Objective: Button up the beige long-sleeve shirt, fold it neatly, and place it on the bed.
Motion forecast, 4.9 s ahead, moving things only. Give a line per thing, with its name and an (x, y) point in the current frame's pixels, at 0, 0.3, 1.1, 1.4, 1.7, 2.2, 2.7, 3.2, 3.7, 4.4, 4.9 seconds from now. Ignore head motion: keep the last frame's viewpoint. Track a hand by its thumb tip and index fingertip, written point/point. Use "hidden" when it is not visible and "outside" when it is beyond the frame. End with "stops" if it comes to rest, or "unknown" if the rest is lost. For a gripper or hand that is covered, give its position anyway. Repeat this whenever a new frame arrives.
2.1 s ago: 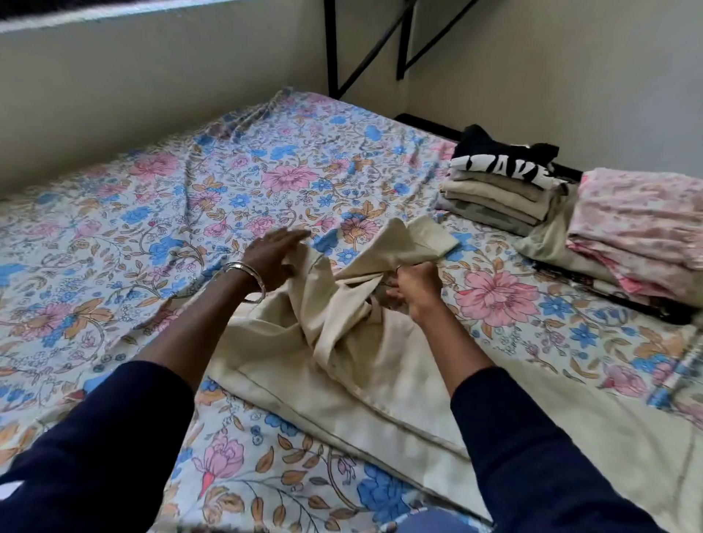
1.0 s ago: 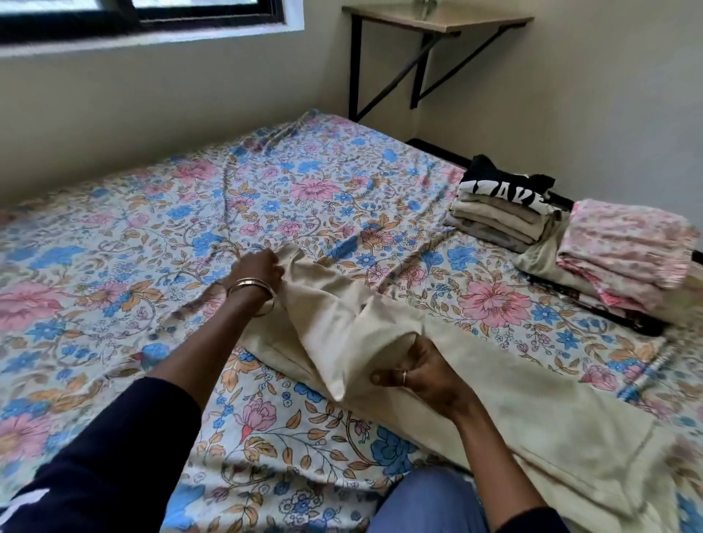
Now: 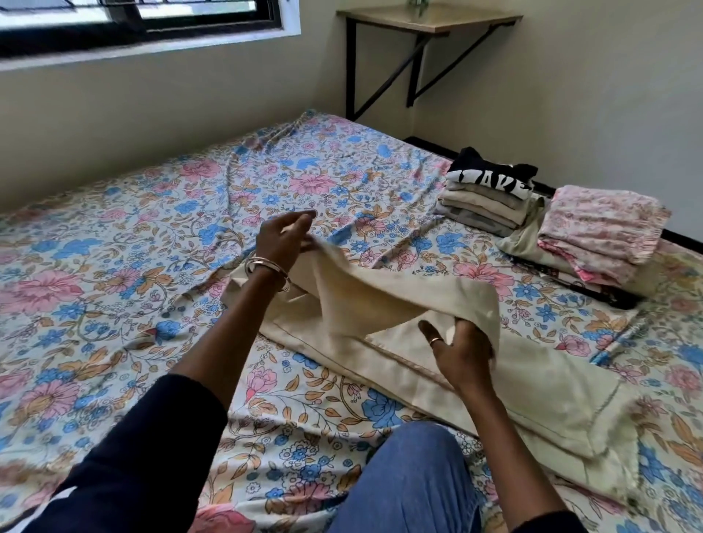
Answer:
beige long-sleeve shirt: (423, 352) (430, 348) (418, 343) (422, 340) (418, 352) (430, 353) (417, 343) (409, 336) (406, 335) (432, 356) (414, 336)
left hand: (309, 227)/(313, 216) (301, 261)/(308, 247) (276, 246)/(279, 232) (318, 256)/(320, 252) (359, 318)/(360, 288) (360, 324)/(346, 264) (334, 310)/(320, 295) (445, 367)/(442, 322) (459, 386)/(457, 345) (309, 262)/(300, 268) (283, 227)/(279, 214)
right hand: (429, 323)/(446, 325) (460, 338)/(477, 353) (433, 298)/(425, 295) (447, 290)/(454, 276) (447, 361)/(466, 318) (562, 304)/(547, 294) (478, 339)/(507, 327) (564, 376)/(571, 358) (567, 405)/(551, 407) (342, 319)/(354, 322) (331, 319)/(317, 307)

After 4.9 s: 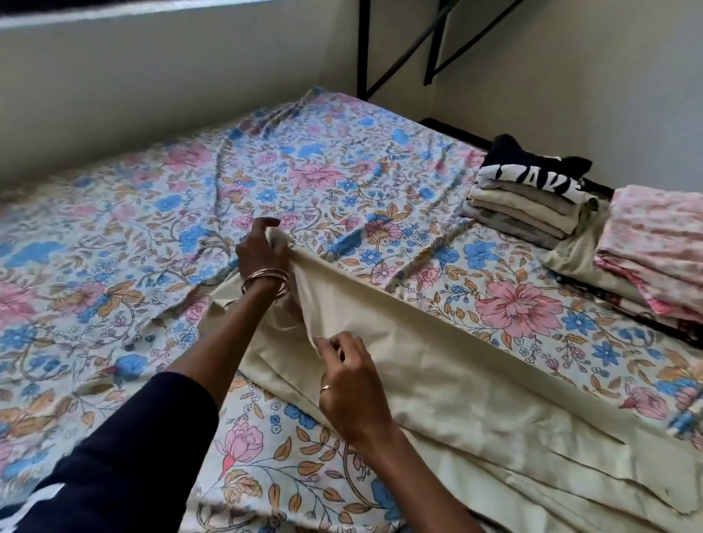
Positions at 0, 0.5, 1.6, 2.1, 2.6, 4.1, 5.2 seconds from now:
beige long-sleeve shirt: (439, 390) (448, 394) (432, 394) (433, 389) (426, 387) (419, 388) (360, 367)
left hand: (275, 239)/(271, 222) (347, 333)/(345, 295) (274, 314)/(280, 295) (278, 297)/(286, 289) (274, 262)/(267, 258) (502, 449)/(515, 393) (389, 374)/(379, 362)
right hand: (333, 368)/(316, 347) (356, 348)/(373, 316) (291, 314)/(303, 309) (294, 327)/(293, 309) (281, 356)/(294, 321) (652, 486)/outside (492, 396)/(506, 396)

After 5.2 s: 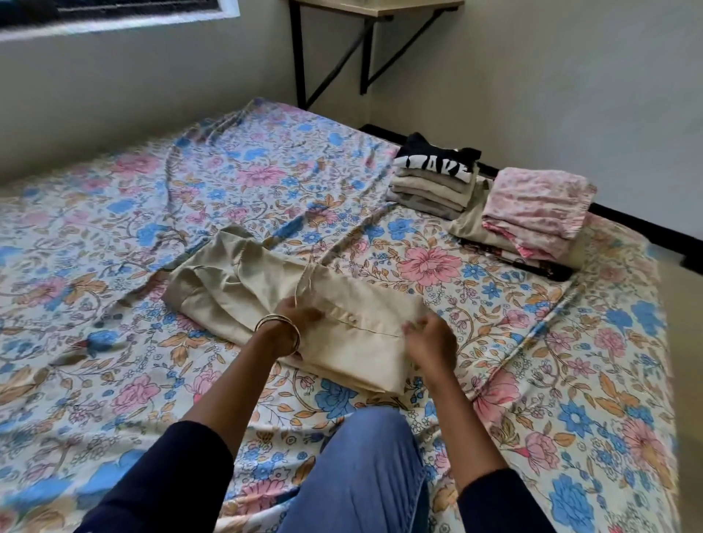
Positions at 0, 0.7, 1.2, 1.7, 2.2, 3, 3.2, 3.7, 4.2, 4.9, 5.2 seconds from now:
beige long-sleeve shirt: (302, 313) (304, 310) (464, 356) (433, 338) (413, 342) (415, 342) (417, 343) (422, 339) (461, 302) (477, 387) (474, 384)
left hand: (324, 313)/(317, 308) (322, 328)/(298, 296) (502, 414)/(531, 392) (400, 268)/(409, 302) (393, 329)/(368, 292) (383, 326)/(356, 309) (390, 326)/(366, 336) (408, 324)/(389, 328) (444, 207)/(452, 199) (461, 362)/(431, 370) (457, 349)/(442, 350)
right hand: (403, 322)/(415, 322) (407, 339)/(412, 332) (638, 365)/(655, 352) (406, 293)/(410, 285) (445, 357)/(456, 325) (396, 362)/(408, 321) (389, 378)/(401, 335) (388, 394)/(412, 334) (532, 294)/(528, 287) (571, 396)/(566, 424) (542, 392)/(538, 382)

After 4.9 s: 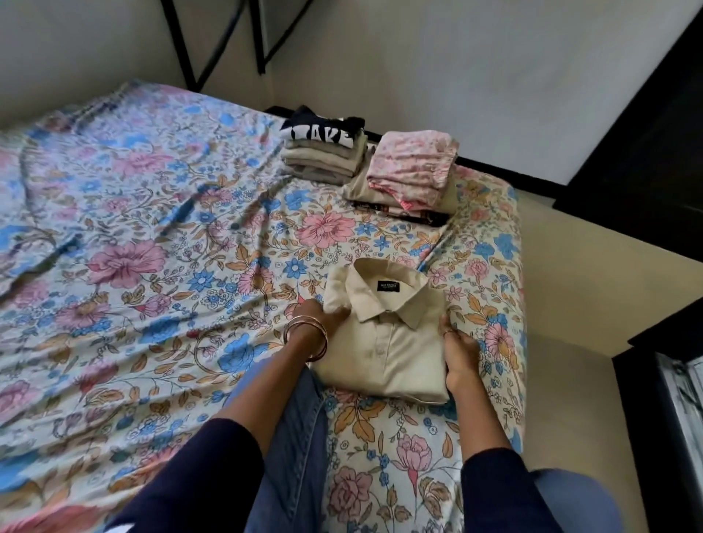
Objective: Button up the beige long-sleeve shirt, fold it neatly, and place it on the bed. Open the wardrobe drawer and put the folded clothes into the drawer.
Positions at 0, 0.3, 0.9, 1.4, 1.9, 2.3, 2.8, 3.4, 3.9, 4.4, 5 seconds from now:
beige long-sleeve shirt: (383, 333) (380, 330) (325, 247) (324, 245) (316, 247) stops
left hand: (348, 306)/(326, 320) (342, 295)/(333, 300) (288, 249)/(279, 244) (278, 245)/(273, 249) (436, 238)/(442, 235) (655, 286)/(686, 290) outside outside outside outside outside
right hand: (439, 316)/(437, 338) (417, 317)/(416, 311) (368, 243)/(372, 251) (370, 252)/(374, 251) (458, 260)/(453, 253) outside outside outside outside outside outside

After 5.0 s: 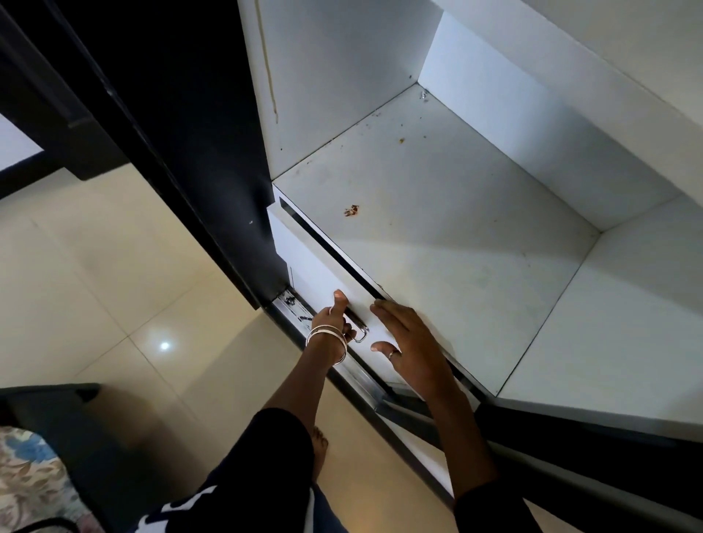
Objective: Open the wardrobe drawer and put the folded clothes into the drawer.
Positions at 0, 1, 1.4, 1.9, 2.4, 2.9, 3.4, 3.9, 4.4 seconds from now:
white drawer with metal handle: (349, 313) (287, 400) stops
left hand: (340, 290)/(349, 314) (257, 404)/(261, 413) (100, 483)/(104, 478) outside outside outside outside outside outside
right hand: (374, 346)/(376, 304) (278, 431)/(286, 421) (156, 405)/(154, 407) outside outside outside outside outside outside

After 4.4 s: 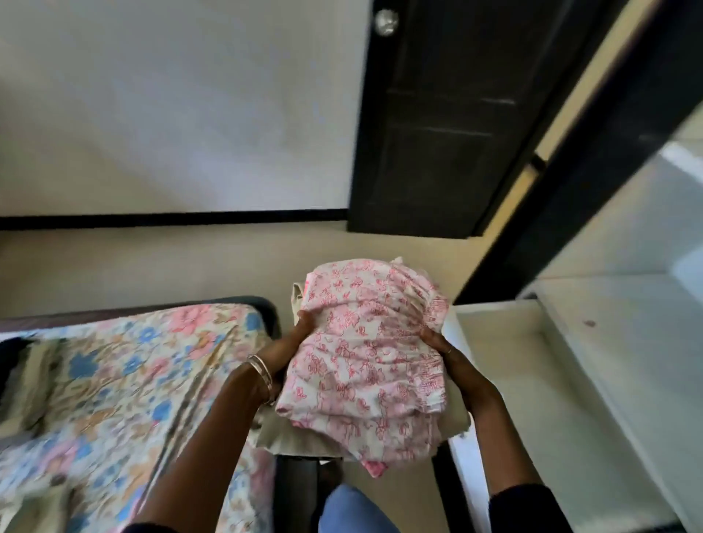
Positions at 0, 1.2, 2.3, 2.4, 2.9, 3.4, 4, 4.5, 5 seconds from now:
stack of folded clothes with pink floral shorts: (365, 357) (545, 401) (572, 390) (571, 392) (614, 379) (614, 379) hidden hidden hidden
white drawer with metal handle: (483, 429) (483, 429) (483, 429) (483, 429) (491, 427) (521, 414) (568, 414) stops
left hand: (334, 311)/(344, 335) (500, 384)/(494, 393) (518, 402)/(510, 398) (518, 376)/(518, 371) (503, 386)/(465, 364) (554, 381)/(524, 371) (591, 355)/(583, 375) (518, 376)/(525, 382) (480, 396)/(483, 400)
right hand: (426, 334)/(417, 330) (558, 398)/(569, 379) (527, 423)/(567, 394) (523, 427)/(566, 394) (496, 436)/(528, 400) (545, 437)/(632, 423) (609, 444)/(665, 445) (559, 435)/(558, 422) (516, 435)/(516, 435)

